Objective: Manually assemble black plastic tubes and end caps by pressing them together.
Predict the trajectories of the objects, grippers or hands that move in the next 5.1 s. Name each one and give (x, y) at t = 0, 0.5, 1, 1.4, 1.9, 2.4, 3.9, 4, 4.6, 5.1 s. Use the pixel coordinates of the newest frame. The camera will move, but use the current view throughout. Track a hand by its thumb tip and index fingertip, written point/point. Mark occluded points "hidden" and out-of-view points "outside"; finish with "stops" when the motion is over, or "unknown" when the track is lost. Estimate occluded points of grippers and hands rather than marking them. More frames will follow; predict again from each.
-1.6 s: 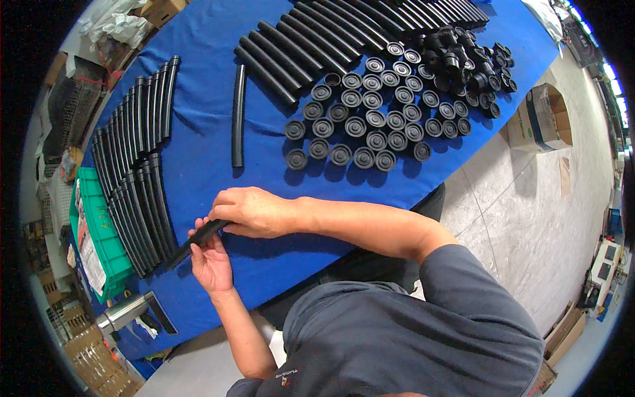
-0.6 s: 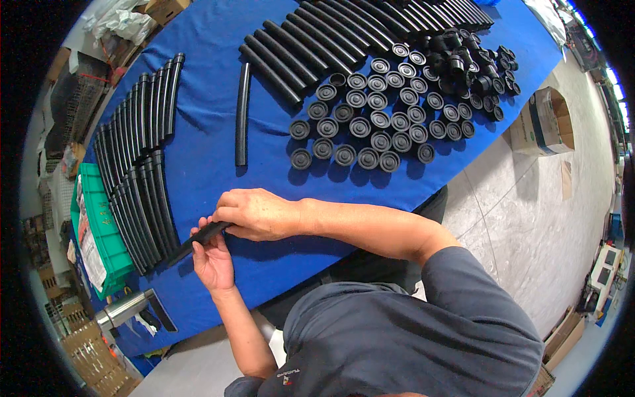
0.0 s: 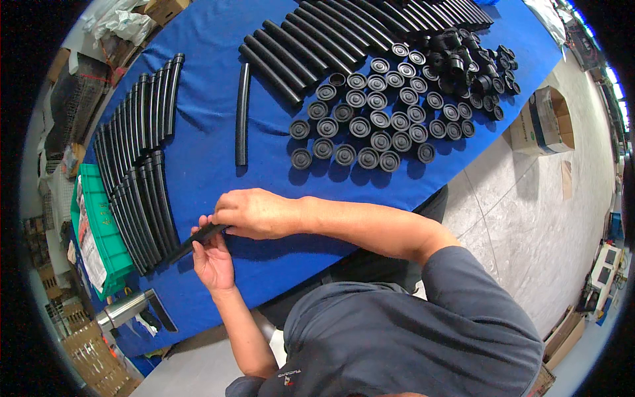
black plastic tube with end cap: (203, 235) (203, 235) (202, 237) (204, 237) (202, 236) (204, 236) (197, 243) (193, 243) (208, 246) (141, 103)
left hand: (192, 246)/(193, 229) (192, 246)/(192, 229) (192, 246)/(192, 230) (192, 246)/(192, 229) (192, 245)/(193, 228) (192, 247)/(191, 229) (217, 239)/(214, 227) (231, 243)/(230, 235) (215, 251)/(204, 236) (150, 120)/(139, 116)
right hand: (228, 234)/(218, 218) (230, 235)/(221, 221) (227, 236)/(213, 218) (230, 234)/(217, 217) (229, 235)/(215, 221) (233, 231)/(220, 217) (236, 213)/(232, 207) (235, 210)/(232, 204) (235, 223)/(223, 201) (237, 230)/(220, 205)

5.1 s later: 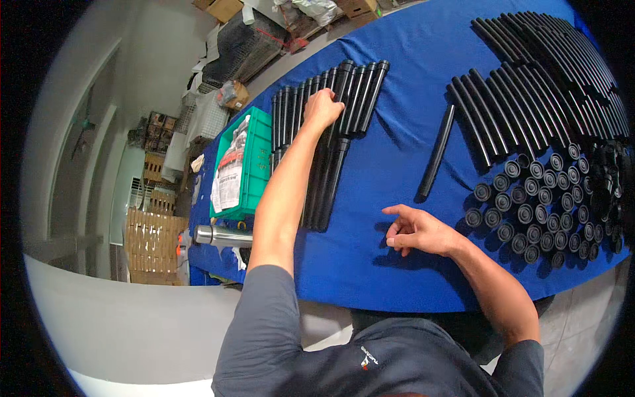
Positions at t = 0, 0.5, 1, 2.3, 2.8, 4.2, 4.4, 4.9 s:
black plastic tube with end cap: (338, 87) (350, 82) hidden (347, 97) stops
black plastic tube: (439, 152) (439, 152) (439, 152) (439, 152) (439, 152) (336, 243) (337, 241) (351, 251)
black round end cap: (473, 217) (473, 217) (473, 217) (473, 217) (463, 212) (412, 195) (419, 191) (419, 193)
left hand: (342, 106)/(330, 97) (345, 92)/(338, 86) (381, 94)/(365, 86) (391, 225)/(382, 208) (460, 215)/(454, 197) (348, 238)/(344, 226) (343, 242)/(336, 230) (351, 259)/(350, 243)
right hand: (389, 242)/(383, 213) (387, 244)/(381, 221) (384, 251)/(380, 241) (385, 268)/(387, 264) (390, 260)/(392, 259) (413, 205)/(415, 189) (421, 202)/(424, 184) (384, 261)/(368, 230)

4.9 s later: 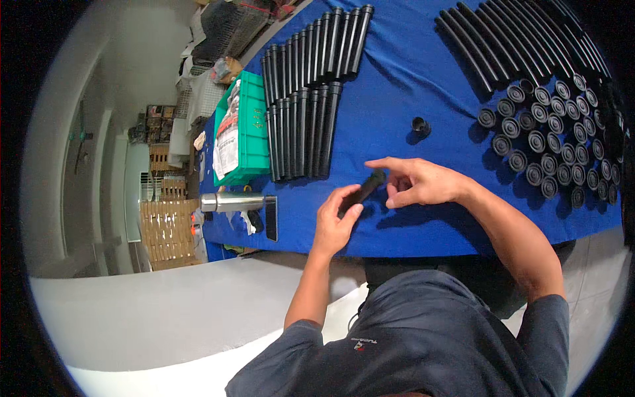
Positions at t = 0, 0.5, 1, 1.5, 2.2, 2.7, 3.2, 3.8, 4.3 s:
black plastic tube: (357, 196) (369, 205) (371, 208) (346, 200) (332, 203) (365, 203) (368, 210) (351, 193) (372, 193)
left hand: (358, 204)/(356, 187) (374, 217)/(365, 196) (372, 215)/(372, 198) (346, 197)/(363, 190) (358, 212)/(359, 187) (370, 220)/(366, 196) (371, 220)/(371, 206) (333, 194)/(342, 183) (375, 200)/(364, 187)
right hand: (392, 201)/(372, 169) (393, 212)/(369, 198) (395, 212)/(371, 198) (392, 214)/(372, 180) (394, 221)/(383, 204) (391, 211)/(364, 189) (396, 216)/(369, 202) (390, 211)/(376, 187) (395, 192)/(382, 181)

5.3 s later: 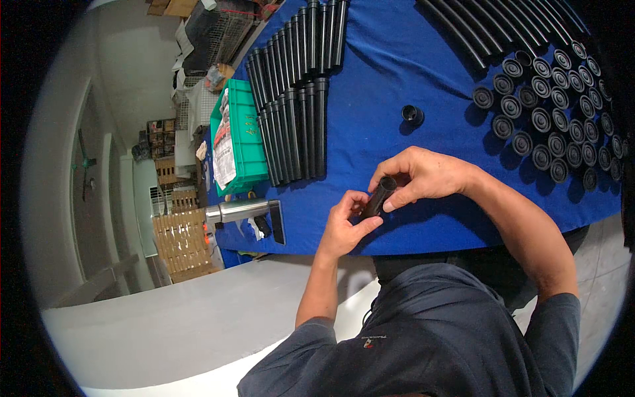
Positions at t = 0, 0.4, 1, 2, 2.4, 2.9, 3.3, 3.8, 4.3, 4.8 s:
black plastic tube: (376, 199) (367, 181) (334, 157) (350, 146) (349, 144) (347, 151) (352, 177) stops
black round end cap: (412, 115) (412, 115) (423, 116) (419, 124) (417, 128) (409, 131) (412, 148) (398, 162) (391, 169) (391, 164)
left hand: (380, 218)/(372, 198) (383, 209)/(403, 195) (365, 141)/(356, 128) (385, 137)/(379, 124) (387, 135)/(382, 123) (381, 137)/(382, 130) (345, 183)/(342, 161) (340, 194)/(338, 180) (335, 197)/(335, 182) (334, 192)/(333, 177)
right hand: (389, 208)/(377, 196) (384, 181)/(377, 168) (419, 128)/(420, 98) (413, 138)/(406, 116) (411, 140)/(404, 118) (406, 143)/(398, 122) (397, 166)/(392, 149) (393, 178)/(386, 160) (388, 183)/(382, 164) (385, 181)/(380, 160)

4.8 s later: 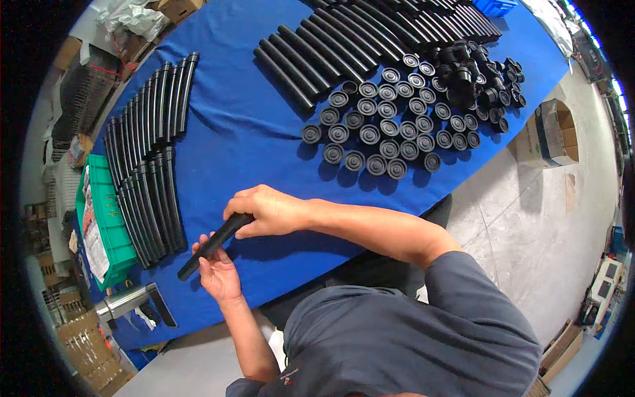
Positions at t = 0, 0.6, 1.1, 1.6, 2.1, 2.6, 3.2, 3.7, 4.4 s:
black round end cap: (242, 218) (242, 220) (242, 226) (242, 225) (242, 228) (240, 232) (244, 228) hidden hidden
right hand: (241, 235)/(231, 218) (241, 237)/(234, 224) (242, 243)/(231, 229) (242, 241)/(232, 226) (242, 244)/(229, 228) (242, 245)/(228, 229) (244, 246)/(236, 236) (241, 243)/(227, 234) (243, 246)/(230, 233)

